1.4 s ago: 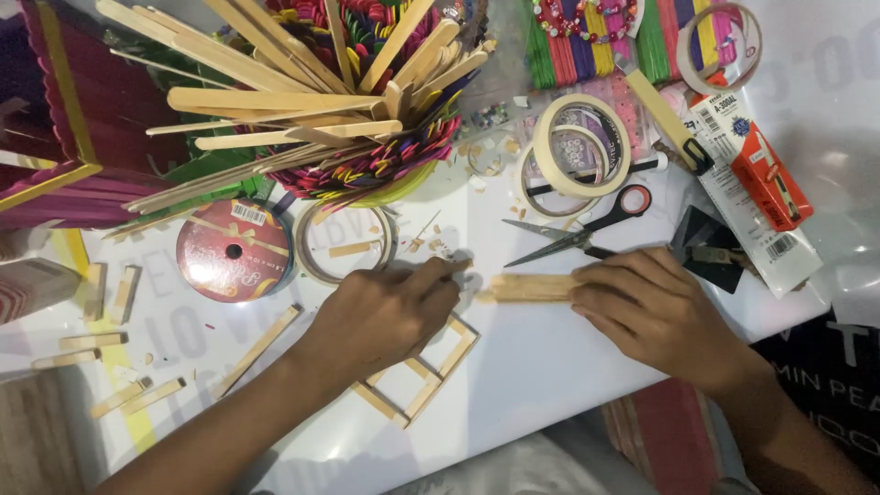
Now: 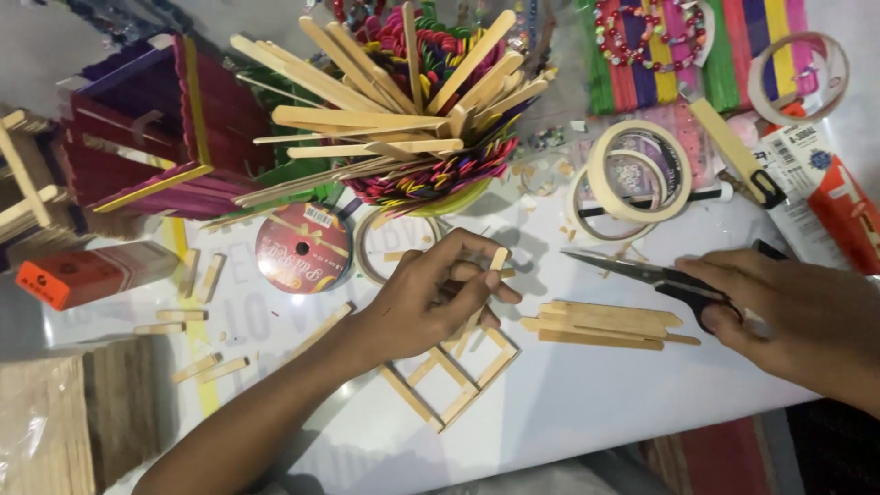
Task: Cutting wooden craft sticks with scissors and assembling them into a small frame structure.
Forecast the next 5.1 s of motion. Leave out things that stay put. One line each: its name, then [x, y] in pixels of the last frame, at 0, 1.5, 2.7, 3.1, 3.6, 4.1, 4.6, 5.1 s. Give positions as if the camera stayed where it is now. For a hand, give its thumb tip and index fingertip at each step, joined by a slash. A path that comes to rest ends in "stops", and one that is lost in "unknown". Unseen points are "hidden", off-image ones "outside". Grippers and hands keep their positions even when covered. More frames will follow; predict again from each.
black-handled scissors: [667, 281] [584, 313] [567, 305] [567, 304] [565, 304] [565, 311] [567, 314] [563, 318]
plain wooden craft stick: [485, 286] [517, 265] [518, 268] [519, 267] [520, 268] [519, 268] [529, 288] [531, 293]
left hand: [494, 282]/[500, 263] [517, 266]/[527, 273] [515, 269]/[533, 273] [515, 269]/[535, 270] [515, 270]/[536, 271] [513, 273]/[535, 272] [526, 288]/[543, 303] [526, 293]/[542, 303]
right hand: [713, 309]/[682, 261] [605, 398]/[558, 303] [590, 392]/[543, 300] [588, 390]/[544, 302] [584, 393]/[544, 301] [579, 402]/[549, 302] [585, 406]/[538, 303] [571, 412]/[543, 320]

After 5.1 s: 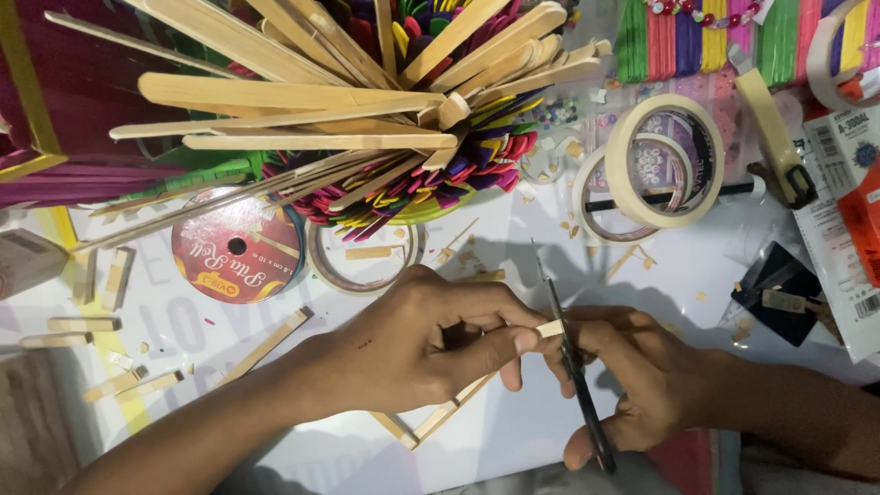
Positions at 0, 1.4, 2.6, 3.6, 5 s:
black-handled scissors: [572, 360] [656, 295] [650, 199] [637, 276] [583, 267]
plain wooden craft stick: [536, 333] [550, 325] [535, 284] [544, 292] [511, 301]
plain wooden craft stick: hidden [509, 314] [546, 298] [547, 295] [516, 298]
left hand: [530, 335]/[549, 345] [542, 334]/[536, 320] [544, 287]/[535, 345] [535, 299]/[535, 327] [520, 312]/[560, 288]
right hand: [571, 466]/[541, 347] [588, 361]/[600, 300] [577, 272]/[602, 234] [553, 302]/[585, 272] [544, 342]/[560, 304]

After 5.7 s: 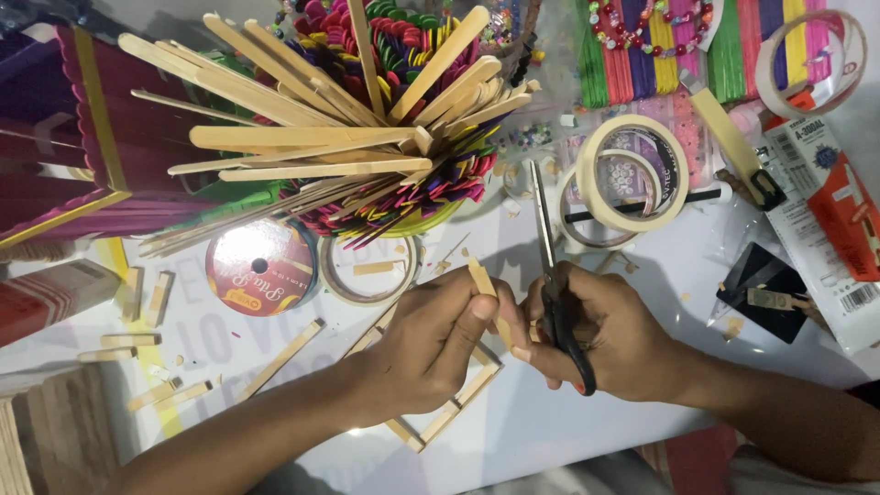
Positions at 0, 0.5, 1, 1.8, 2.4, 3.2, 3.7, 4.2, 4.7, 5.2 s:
black-handled scissors: [553, 282] [556, 268] [564, 316] [533, 340] [589, 314] [576, 316] [574, 314] [571, 312] [570, 310] [661, 298]
plain wooden craft stick: [492, 302] [490, 282] [481, 275] [479, 285] [504, 286] [508, 285] [510, 287] [508, 285] [511, 286] [518, 299]
left hand: [486, 301]/[521, 330] [482, 275]/[511, 277] [476, 258]/[503, 267] [469, 262]/[501, 290] [486, 295]/[521, 303] [491, 298]/[516, 294] [492, 301]/[530, 285] [492, 298]/[524, 288] [491, 299]/[531, 282] [493, 304]/[529, 276]
right hand: [518, 353]/[541, 330] [521, 340]/[539, 305] [511, 349]/[533, 307] [502, 357]/[525, 321] [588, 434]/[591, 322] [585, 437]/[581, 343] [580, 434]/[582, 347] [571, 427]/[577, 345] [564, 424]/[582, 341] [623, 423]/[632, 335]

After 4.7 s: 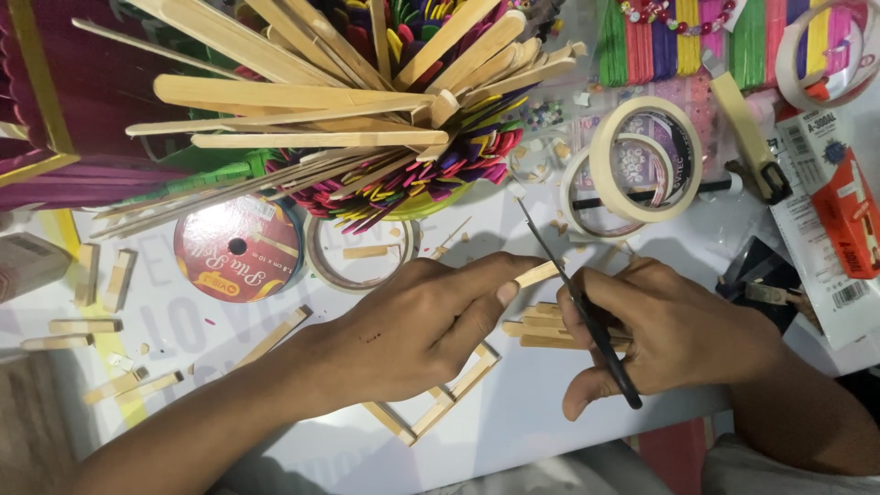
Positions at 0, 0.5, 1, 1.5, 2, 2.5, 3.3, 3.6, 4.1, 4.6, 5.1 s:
black-handled scissors: [579, 302] [681, 294] [617, 285] [563, 288] [602, 265] [627, 279] [571, 311] [567, 312] [562, 317] stops
plain wooden craft stick: [527, 278] [530, 290] hidden hidden hidden [553, 357] [510, 279] stops
left hand: [507, 291]/[546, 273] [503, 295]/[543, 267] [481, 278]/[473, 303] [462, 280]/[465, 301] [496, 271]/[503, 262] [555, 336]/[561, 328] [507, 293]/[520, 265] [505, 286]/[526, 282] [501, 284]/[522, 277] [505, 286]/[521, 285] [502, 291]/[523, 285]
right hand: [570, 421]/[590, 335] [636, 422]/[648, 331] [598, 362]/[606, 294] [574, 313]/[579, 290] [580, 323]/[601, 289] [555, 358]/[586, 322] [547, 436]/[575, 334] [555, 444]/[567, 341] [550, 446]/[560, 342] [549, 449]/[557, 346] [539, 445]/[555, 346]

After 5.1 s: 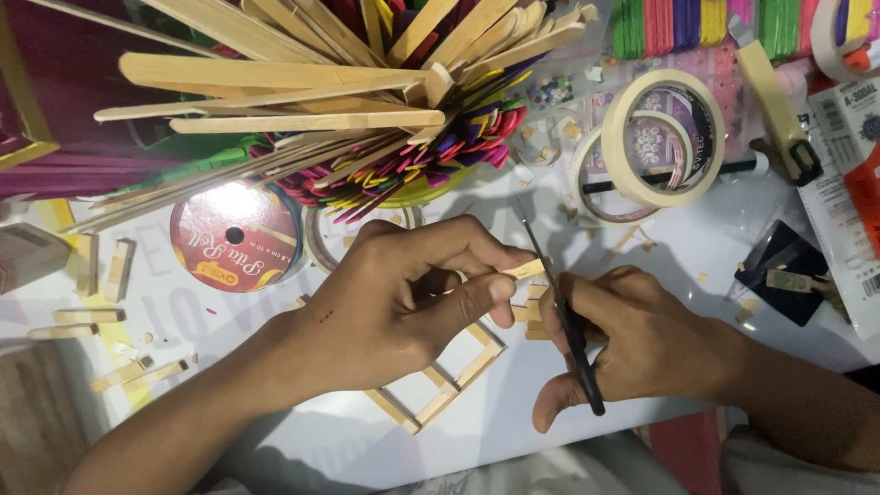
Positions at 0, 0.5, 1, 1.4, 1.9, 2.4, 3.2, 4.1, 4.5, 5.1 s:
black-handled scissors: [564, 311] [567, 326] [577, 317] [601, 270] [659, 253] [604, 267] [592, 244] [699, 204] [654, 217] [675, 219]
plain wooden craft stick: [516, 272] [523, 295] [522, 295] [503, 290] [561, 301] [503, 276] [515, 274] [523, 264] [527, 259] [524, 338]
plain wooden craft stick: hidden hidden hidden hidden hidden hidden hidden [522, 276] [538, 295] [530, 329]
left hand: [503, 283]/[527, 277] [513, 305]/[530, 300] [516, 310]/[544, 291] [507, 284]/[492, 249] [509, 331]/[523, 300] [464, 297]/[506, 278] [498, 281]/[462, 265] [442, 294]/[418, 249] [507, 273]/[507, 291] [545, 311]/[564, 330]
right hand: [543, 438]/[561, 337] [553, 445]/[556, 344] [549, 450]/[559, 357] [549, 381]/[552, 267] [562, 316]/[589, 276] [540, 338]/[562, 273] [541, 291]/[551, 257] [603, 267]/[613, 249] [567, 296]/[588, 256] [569, 279]/[608, 231]

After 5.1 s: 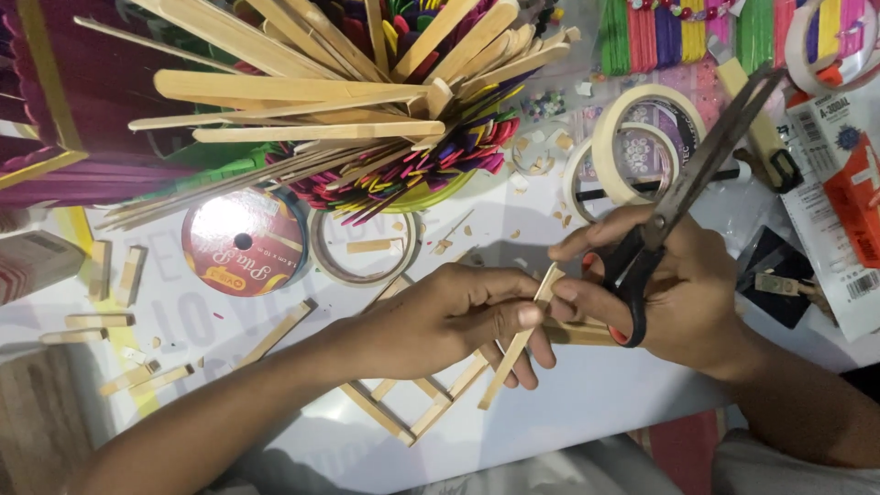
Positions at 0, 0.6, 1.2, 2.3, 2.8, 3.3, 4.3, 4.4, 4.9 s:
black-handled scissors: [660, 224] [677, 211] [578, 282] [620, 253] [666, 246] [695, 283] [705, 171] [704, 170] [708, 181]
plain wooden craft stick: [520, 338] [514, 271] [523, 328] [507, 297] [529, 305] [561, 324] [561, 303] stops
plain wooden craft stick: [525, 330] [532, 274] [524, 331] [513, 303] [534, 306] [565, 322] [566, 295] stops
left hand: [539, 311]/[558, 331] [498, 276]/[518, 260] [512, 313]/[514, 274] [492, 293]/[467, 246] [492, 302]/[463, 279] [540, 320]/[540, 307] [543, 325]/[568, 283] stops
right hand: [562, 282]/[597, 236] [576, 284]/[597, 253] [541, 366]/[538, 314] [552, 330]/[569, 293] [566, 324]/[606, 275] [571, 331]/[633, 290] [600, 247]/[638, 211] [599, 249]/[639, 213] [594, 253]/[641, 217]

